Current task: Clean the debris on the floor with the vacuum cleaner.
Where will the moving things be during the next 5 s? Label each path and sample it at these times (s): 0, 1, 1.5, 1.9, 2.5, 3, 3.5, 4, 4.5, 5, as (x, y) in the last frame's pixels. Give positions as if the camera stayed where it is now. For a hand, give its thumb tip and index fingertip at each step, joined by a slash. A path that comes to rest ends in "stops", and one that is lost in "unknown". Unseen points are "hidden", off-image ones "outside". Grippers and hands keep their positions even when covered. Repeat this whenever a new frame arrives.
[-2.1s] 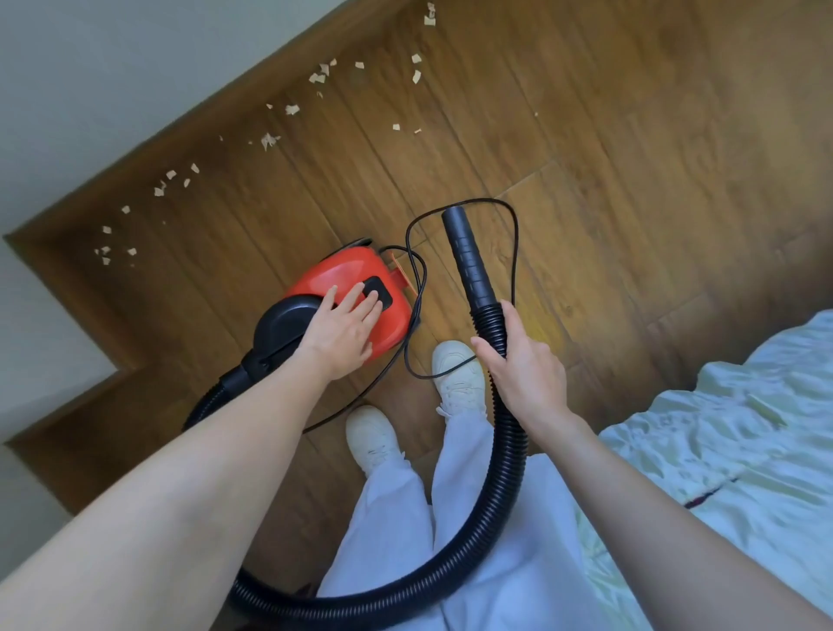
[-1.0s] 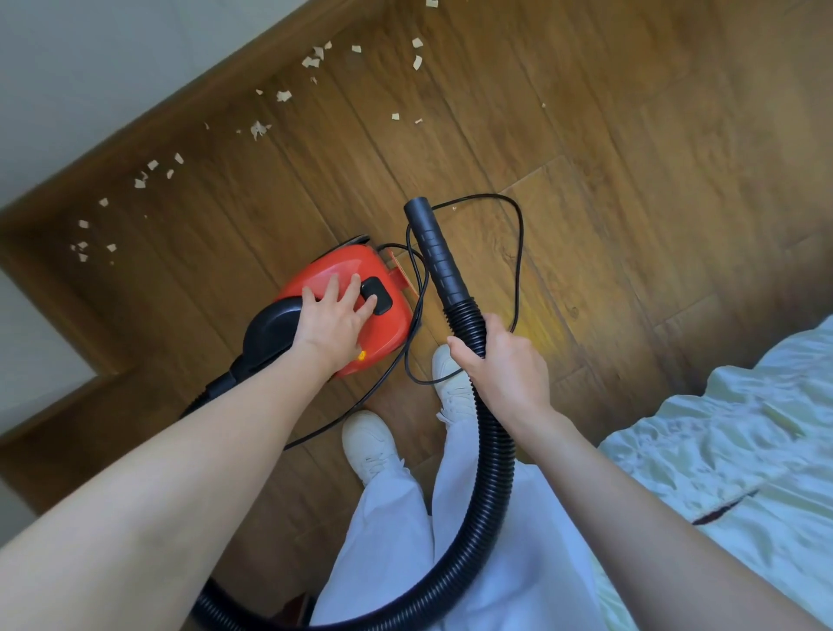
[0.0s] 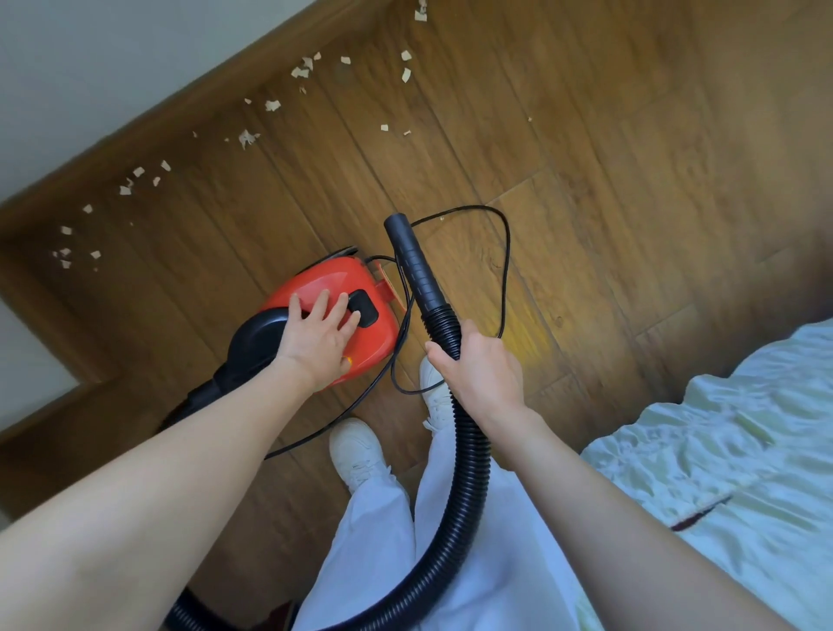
black ribbed vacuum hose with nozzle: (445, 333) (96, 333) (88, 332) (124, 338) (116, 345) (126, 327) (119, 321) (99, 326) (108, 341) (125, 337)
left hand: (354, 351)/(360, 302) (169, 365)/(121, 350) (125, 364)/(105, 353) (146, 354)/(137, 353) (122, 360)/(102, 359) (126, 348)/(117, 336) (121, 340)/(107, 325) (100, 348)/(75, 331) (107, 363)/(89, 346) (113, 369)/(87, 346)
right hand: (431, 337)/(455, 341) (20, 318)/(78, 296) (47, 318)/(78, 305) (94, 326)/(120, 320) (94, 330)/(118, 322) (107, 298)/(126, 299) (95, 293)/(117, 288) (83, 293)/(98, 292) (89, 310)/(106, 307) (117, 305)/(145, 301)

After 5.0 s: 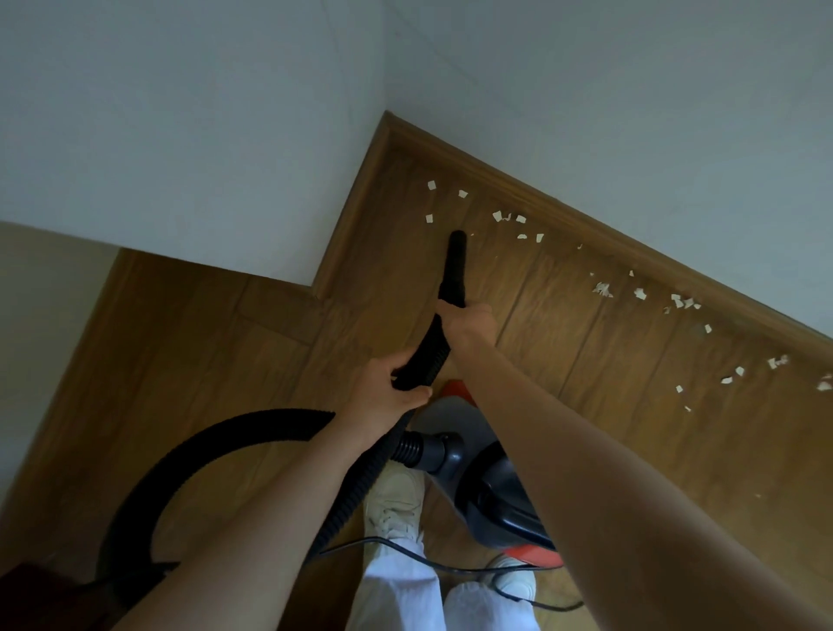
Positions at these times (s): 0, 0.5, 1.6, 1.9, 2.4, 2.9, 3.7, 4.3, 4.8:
black ribbed vacuum hose with nozzle: (433, 345) (422, 341) (426, 304) (454, 320) (415, 312) (418, 324) (513, 361) (512, 359) (466, 346)
left hand: (434, 386)/(434, 344) (427, 382)/(425, 347) (431, 337)/(430, 302) (457, 359)/(451, 316) (419, 348)/(411, 306) (426, 360)/(420, 325) (519, 409)/(504, 360) (521, 402)/(508, 353) (474, 382)/(469, 344)
right hand: (437, 302)/(445, 315) (419, 298)/(428, 307) (422, 256)/(441, 269) (444, 272)/(466, 277) (411, 264)/(439, 260) (411, 277)/(438, 269) (507, 324)/(533, 299) (505, 316)/(526, 301) (462, 309)/(466, 312)

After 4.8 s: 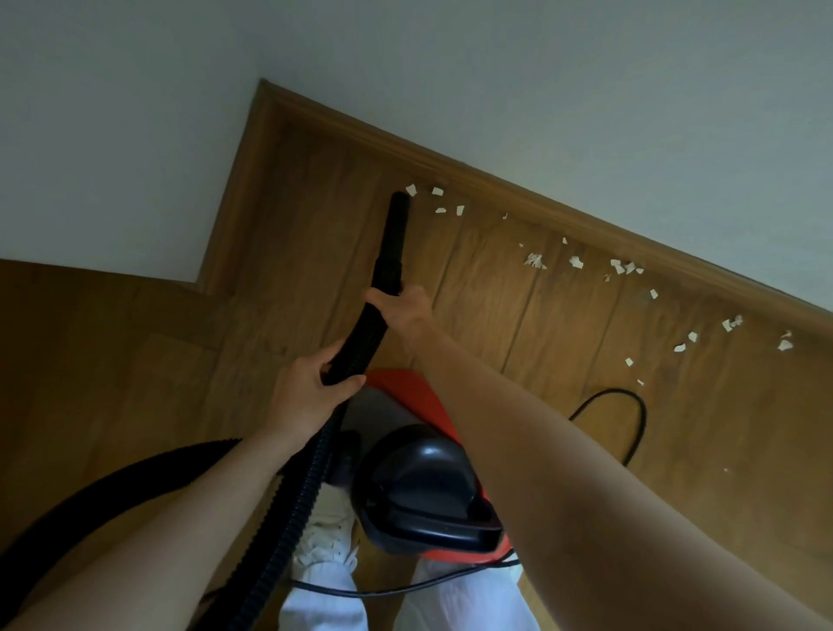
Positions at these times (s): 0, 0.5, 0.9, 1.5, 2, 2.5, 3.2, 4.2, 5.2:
black ribbed vacuum hose with nozzle: (367, 333) (352, 326) (353, 323) (404, 336) (405, 326) (405, 338) (583, 388) (553, 413) (598, 453)
left hand: (367, 373)/(360, 330) (337, 369)/(344, 346) (347, 364)/(347, 328) (389, 381)/(401, 350) (400, 370)/(407, 342) (403, 383)/(406, 347) (604, 443)/(598, 401) (576, 471)/(575, 430) (633, 514)/(610, 481)
right hand: (364, 292)/(375, 297) (362, 290)/(374, 296) (361, 283)/(373, 286) (412, 295)/(423, 303) (409, 285)/(422, 292) (401, 292)/(417, 298) (567, 345)/(574, 341) (533, 365)/(542, 368) (570, 411)/(572, 391)

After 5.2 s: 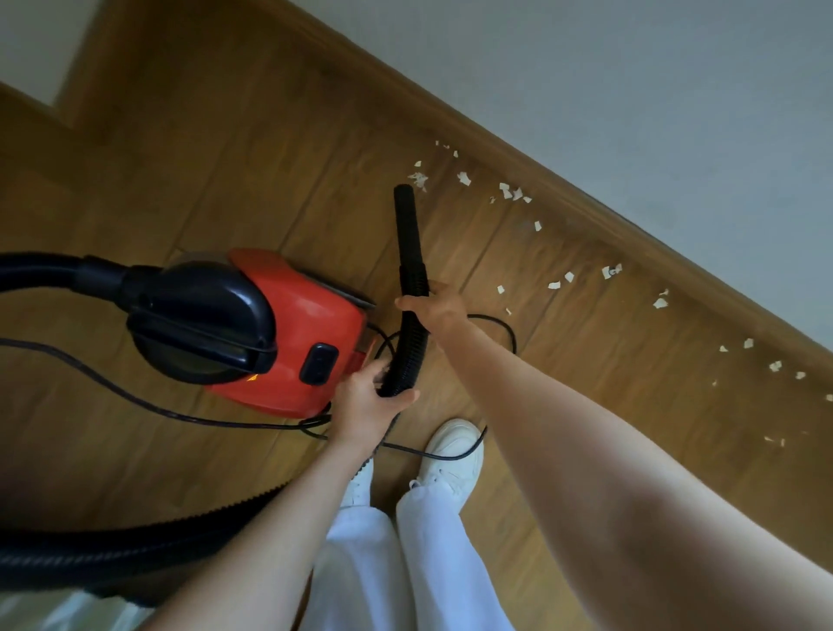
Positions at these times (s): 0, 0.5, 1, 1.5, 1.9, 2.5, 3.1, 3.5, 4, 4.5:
black ribbed vacuum hose with nozzle: (413, 341) (475, 333) (451, 312) (430, 297) (442, 290) (431, 294) (530, 347) (459, 318) (533, 340) (466, 317)
left hand: (419, 392)/(409, 362) (488, 378)/(481, 358) (458, 357)/(454, 332) (437, 340)/(431, 314) (446, 329)/(440, 301) (435, 335)/(431, 306) (530, 391)/(527, 360) (461, 360)/(454, 325) (536, 377)/(532, 349) (470, 358)/(464, 323)
right hand: (398, 299)/(416, 290) (454, 297)/(467, 291) (434, 276)/(450, 274) (411, 260)/(426, 258) (428, 253)/(445, 255) (419, 256)/(435, 259) (520, 311)/(535, 314) (452, 280)/(464, 284) (524, 300)/(542, 306) (452, 275)/(466, 271)

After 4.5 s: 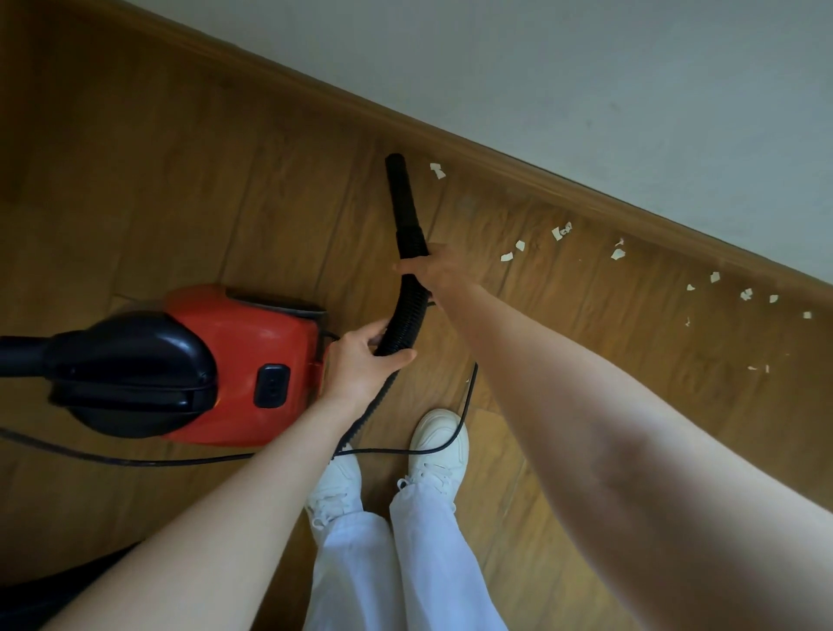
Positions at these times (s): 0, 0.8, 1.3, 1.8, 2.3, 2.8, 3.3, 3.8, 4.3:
black ribbed vacuum hose with nozzle: (410, 308) (412, 318) (425, 329) (453, 315) (442, 391) (443, 436) (487, 423) (446, 427) (477, 402)
left hand: (416, 350)/(406, 316) (414, 360)/(402, 330) (427, 368)/(411, 346) (453, 354)/(441, 338) (437, 441)/(427, 413) (439, 490)/(431, 460) (484, 470)/(480, 448) (444, 483)/(439, 454) (484, 449)/(472, 431)
right hand: (389, 268)/(408, 260) (403, 275)/(419, 268) (417, 285)/(429, 277) (451, 271)/(456, 275) (437, 342)/(447, 344) (439, 389)/(451, 390) (484, 374)/(498, 377) (448, 378)/(460, 383) (473, 351)/(485, 354)

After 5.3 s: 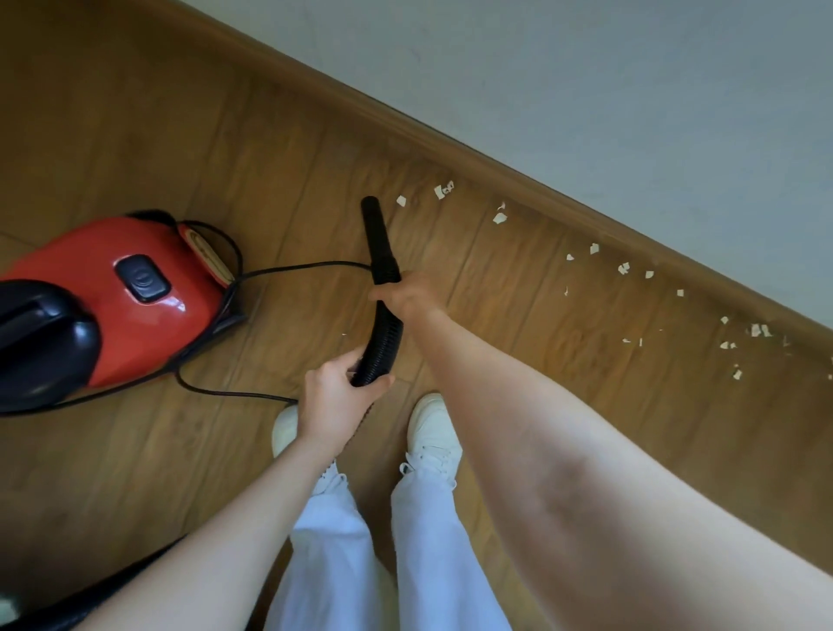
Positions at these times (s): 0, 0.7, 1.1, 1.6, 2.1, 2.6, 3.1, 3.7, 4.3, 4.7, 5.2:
black ribbed vacuum hose with nozzle: (385, 334) (449, 320) (416, 315) (457, 350) (444, 345) (451, 344) (471, 425) (355, 509) (334, 499) (286, 509) (437, 469)
left hand: (393, 373)/(382, 344) (447, 358)/(441, 333) (422, 351)/(410, 318) (458, 385)/(451, 353) (450, 380)/(443, 346) (455, 380)/(444, 344) (468, 474)/(467, 438) (341, 570)/(351, 525) (321, 559)/(324, 512) (272, 570)/(275, 534) (433, 531)/(434, 484)
right hand: (371, 292)/(387, 294) (443, 283)/(456, 282) (409, 269)/(422, 262) (456, 304)/(468, 304) (446, 297)/(456, 300) (447, 297)/(461, 297) (471, 377)/(481, 379) (362, 454)/(377, 451) (334, 442)/(354, 445) (290, 452)/(312, 453) (436, 405)/(449, 398)

